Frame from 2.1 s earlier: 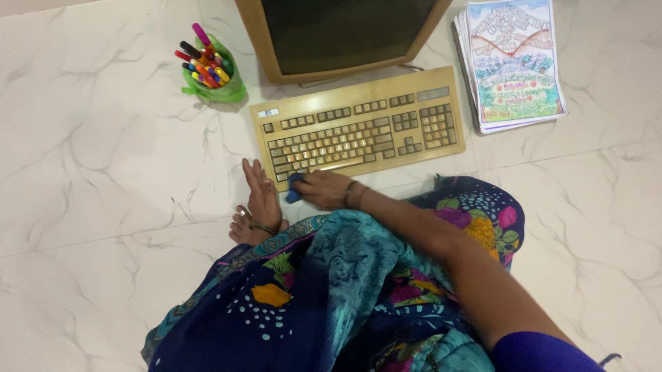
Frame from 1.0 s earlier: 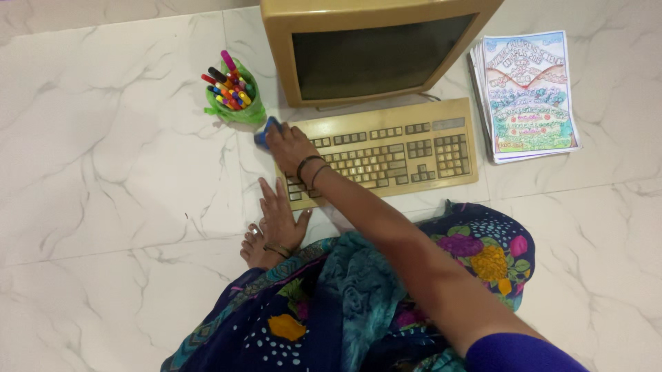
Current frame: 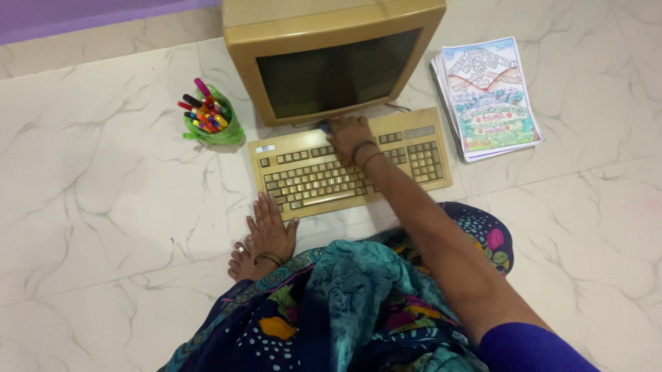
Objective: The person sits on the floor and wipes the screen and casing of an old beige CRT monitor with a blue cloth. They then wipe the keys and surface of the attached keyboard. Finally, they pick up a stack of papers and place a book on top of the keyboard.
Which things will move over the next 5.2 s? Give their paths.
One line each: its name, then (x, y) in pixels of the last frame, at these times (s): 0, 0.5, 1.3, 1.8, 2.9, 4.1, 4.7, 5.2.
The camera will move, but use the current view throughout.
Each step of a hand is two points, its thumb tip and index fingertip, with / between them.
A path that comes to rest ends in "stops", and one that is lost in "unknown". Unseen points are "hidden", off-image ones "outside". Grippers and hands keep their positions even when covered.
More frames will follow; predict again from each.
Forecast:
blue cloth: (326, 127) (409, 108) (445, 162) (434, 145) (441, 142) (381, 155) (418, 114) (358, 131)
right hand: (332, 139)/(335, 125) (414, 126)/(418, 107) (439, 178)/(446, 171) (438, 156)/(437, 142) (453, 140)/(452, 133) (389, 155)/(383, 148) (406, 131)/(415, 121) (346, 140)/(349, 131)

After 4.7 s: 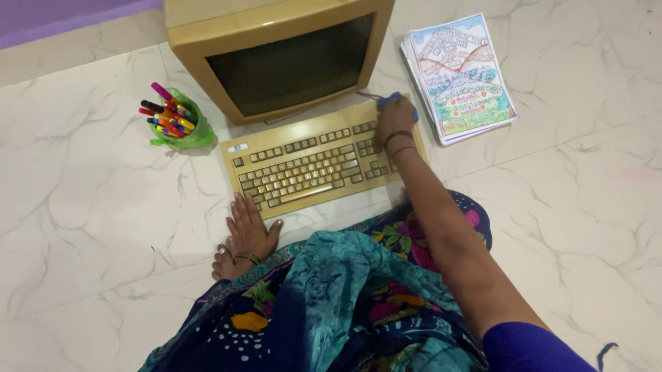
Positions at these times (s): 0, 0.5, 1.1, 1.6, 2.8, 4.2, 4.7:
blue cloth: (391, 102) (332, 124) (231, 156) (230, 174) (393, 131) (383, 160) (371, 159)
right hand: (381, 120)/(389, 110) (321, 134)/(324, 124) (241, 167)/(237, 159) (244, 190)/(237, 182) (395, 139)/(392, 136) (382, 167)/(385, 157) (380, 158)/(374, 150)

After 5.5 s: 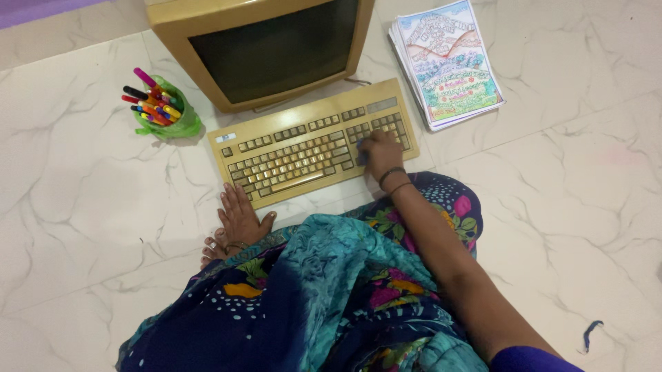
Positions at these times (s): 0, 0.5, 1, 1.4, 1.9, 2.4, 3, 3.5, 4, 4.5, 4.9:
blue cloth: (362, 153) (357, 154) (329, 163) (315, 162) (331, 139) (295, 146) (253, 164) (232, 159) (248, 197) (304, 186) (249, 200)
left hand: (274, 213)/(237, 187) (260, 207)/(227, 185) (253, 209)/(230, 186) (254, 209)/(234, 185) (243, 206)/(233, 190) (231, 203)/(233, 192) (218, 202)/(229, 191) (213, 205)/(225, 192) stops
right hand: (368, 156)/(364, 150) (358, 168)/(353, 163) (333, 171)/(327, 165) (322, 176)/(312, 166) (337, 151)/(329, 139) (301, 165)/(291, 155) (267, 177)/(255, 169) (241, 179)/(230, 169) (254, 223)/(245, 212) (310, 206)/(299, 199) (257, 223)/(247, 212)

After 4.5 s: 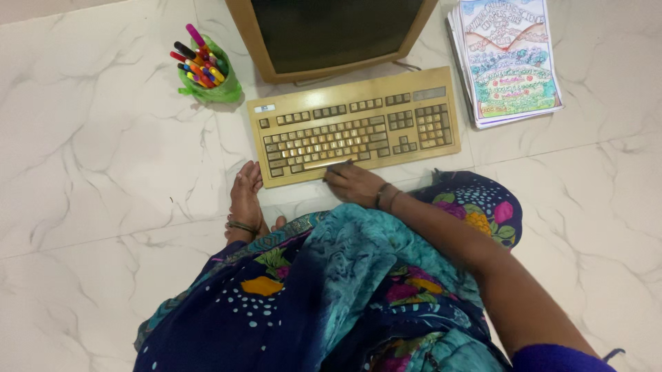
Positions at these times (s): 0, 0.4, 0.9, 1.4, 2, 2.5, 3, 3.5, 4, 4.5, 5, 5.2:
blue cloth: (333, 169) (277, 176) (291, 163) (278, 169) (323, 168) (373, 156) (377, 154) (395, 151) (413, 151) (418, 149) (422, 158) (387, 166)
left hand: (239, 173)/(251, 163) (237, 175)/(250, 163) (239, 173)/(249, 161) (240, 173)/(250, 161) (251, 174)/(250, 163) (254, 177)/(250, 162) (254, 177)/(249, 163) (253, 177)/(248, 163) stops
right hand: (336, 190)/(326, 182) (282, 200)/(272, 188) (294, 183)/(290, 174) (284, 193)/(279, 181) (331, 182)/(323, 172) (380, 170)/(371, 162) (376, 169)/(373, 161) (392, 167)/(390, 160) (410, 167)/(411, 160) (409, 166)/(415, 157) (419, 160)/(429, 152) (392, 167)/(395, 163)

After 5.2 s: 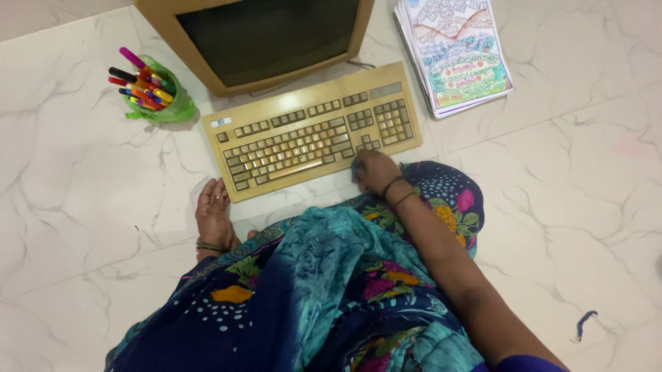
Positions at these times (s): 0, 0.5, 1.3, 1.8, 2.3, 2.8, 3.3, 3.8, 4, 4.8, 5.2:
blue cloth: (356, 167) (427, 128) (414, 108) (388, 69) (330, 88) (239, 124) (216, 121) (216, 112) (216, 129) (241, 192) (258, 192)
left hand: (218, 194)/(215, 182) (218, 194)/(216, 181) (222, 194)/(217, 180) (225, 191)/(220, 178) (224, 193)/(220, 178) (223, 193)/(220, 180) (214, 192)/(216, 180) (213, 191)/(215, 179) (210, 190)/(209, 178) (227, 195)/(214, 179) (235, 198)/(224, 177)
right hand: (361, 168)/(363, 163) (426, 127)/(433, 124) (414, 109)/(419, 110) (392, 82)/(390, 67) (332, 89)/(330, 85) (249, 128)/(237, 115) (217, 157)/(216, 149) (216, 148)/(210, 136) (218, 165)/(218, 155) (255, 219)/(238, 209) (271, 219)/(255, 208)

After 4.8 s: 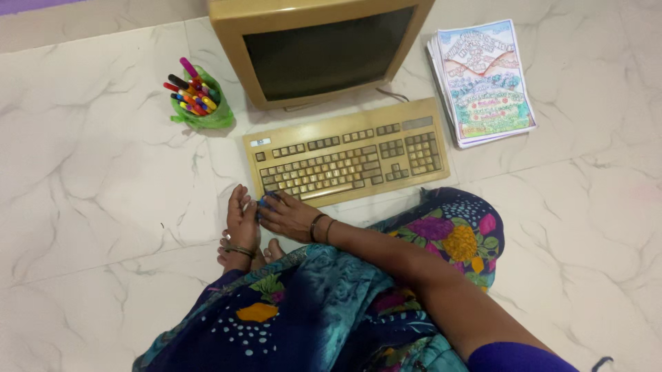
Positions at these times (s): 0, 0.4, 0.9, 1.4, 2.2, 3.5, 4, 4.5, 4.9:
blue cloth: (267, 200) (282, 203) (350, 187) (401, 175) (459, 153) (446, 131) (438, 178) (432, 173) (453, 160)
beige keyboard: (346, 156) (346, 156) (346, 156) (346, 156) (346, 156) (344, 145) (345, 144) (345, 141) (345, 138)
left hand: (252, 202)/(241, 186) (259, 206)/(251, 184) (262, 206)/(253, 184) (262, 206)/(253, 183) (265, 205)/(255, 181) (281, 209)/(253, 180) (279, 208)/(251, 181) (280, 206)/(254, 179) (272, 206)/(255, 183)
right hand: (277, 229)/(262, 217) (292, 230)/(278, 217) (354, 211)/(338, 200) (406, 195)/(392, 190) (462, 153)/(460, 145) (438, 146)/(451, 125) (438, 163)/(445, 163) (433, 161)/(439, 159) (465, 158)/(461, 150)

